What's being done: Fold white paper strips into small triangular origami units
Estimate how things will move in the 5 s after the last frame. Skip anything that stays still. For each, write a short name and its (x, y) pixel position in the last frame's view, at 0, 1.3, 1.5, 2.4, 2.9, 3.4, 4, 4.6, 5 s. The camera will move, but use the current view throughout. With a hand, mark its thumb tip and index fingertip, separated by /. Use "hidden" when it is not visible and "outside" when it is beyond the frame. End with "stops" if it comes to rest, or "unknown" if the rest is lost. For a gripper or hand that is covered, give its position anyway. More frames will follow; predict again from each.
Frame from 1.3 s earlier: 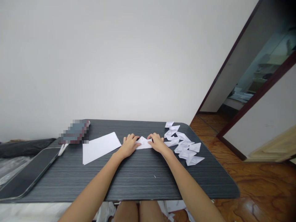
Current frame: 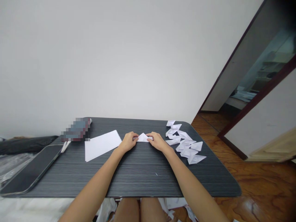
white origami paper piece: (143, 138) (144, 141) (143, 141) (145, 149) (145, 141) (146, 134) (148, 135) (147, 132) (147, 136)
left hand: (138, 138)/(140, 138) (138, 142)/(140, 143) (135, 142)/(138, 142) (141, 145)/(141, 141) (142, 142)/(141, 140) (139, 132)/(143, 132) (142, 136)/(144, 138) stops
right hand: (148, 139)/(145, 136) (150, 151)/(146, 142) (152, 152)/(148, 142) (144, 148)/(144, 143) (147, 142)/(146, 140) (153, 134)/(150, 134) (151, 134)/(150, 132) (156, 132)/(154, 134) (155, 138)/(154, 140)

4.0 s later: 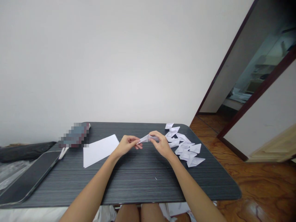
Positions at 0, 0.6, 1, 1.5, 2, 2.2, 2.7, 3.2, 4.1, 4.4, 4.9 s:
white origami paper piece: (147, 139) (146, 136) (146, 139) (146, 137) (144, 133) (144, 132) (144, 132) (144, 133) (143, 146) (145, 144) (146, 145)
left hand: (141, 140)/(142, 142) (139, 139)/(140, 141) (139, 141)/(140, 140) (137, 140)/(139, 138) (137, 135)/(137, 134) (136, 135)/(135, 134) (137, 135)/(136, 135) (137, 135)/(138, 134) (139, 141)/(138, 144) (141, 141)/(141, 142) (140, 138)/(140, 145)
right hand: (150, 138)/(148, 136) (154, 135)/(153, 138) (154, 141)/(152, 144) (155, 137)/(154, 137) (153, 135)/(152, 134) (151, 137)/(152, 133) (151, 137)/(151, 137) (153, 135)/(152, 134) (149, 141)/(149, 144) (150, 139)/(149, 141) (150, 138)/(148, 141)

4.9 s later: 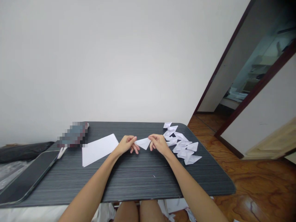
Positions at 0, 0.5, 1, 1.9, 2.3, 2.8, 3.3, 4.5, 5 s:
white origami paper piece: (144, 144) (143, 143) (143, 142) (143, 139) (144, 139) (143, 139) (145, 137) (147, 142) (148, 145)
left hand: (139, 137)/(139, 144) (144, 145)/(145, 138) (142, 139)/(143, 133) (145, 143)/(141, 133) (145, 144)/(144, 133) (142, 139)/(142, 138) (141, 138)/(142, 137) (143, 142)/(146, 138) (145, 144)/(147, 146)
right hand: (148, 137)/(147, 140) (143, 141)/(142, 133) (148, 139)/(142, 133) (144, 140)/(145, 137) (147, 138)/(146, 135) (146, 143)/(144, 137) (149, 139)/(149, 137) (147, 140)/(152, 141) (146, 142)/(150, 143)

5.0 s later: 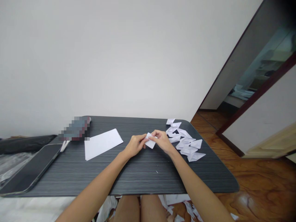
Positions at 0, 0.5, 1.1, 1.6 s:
left hand: (148, 140)/(150, 142) (149, 139)/(152, 135) stops

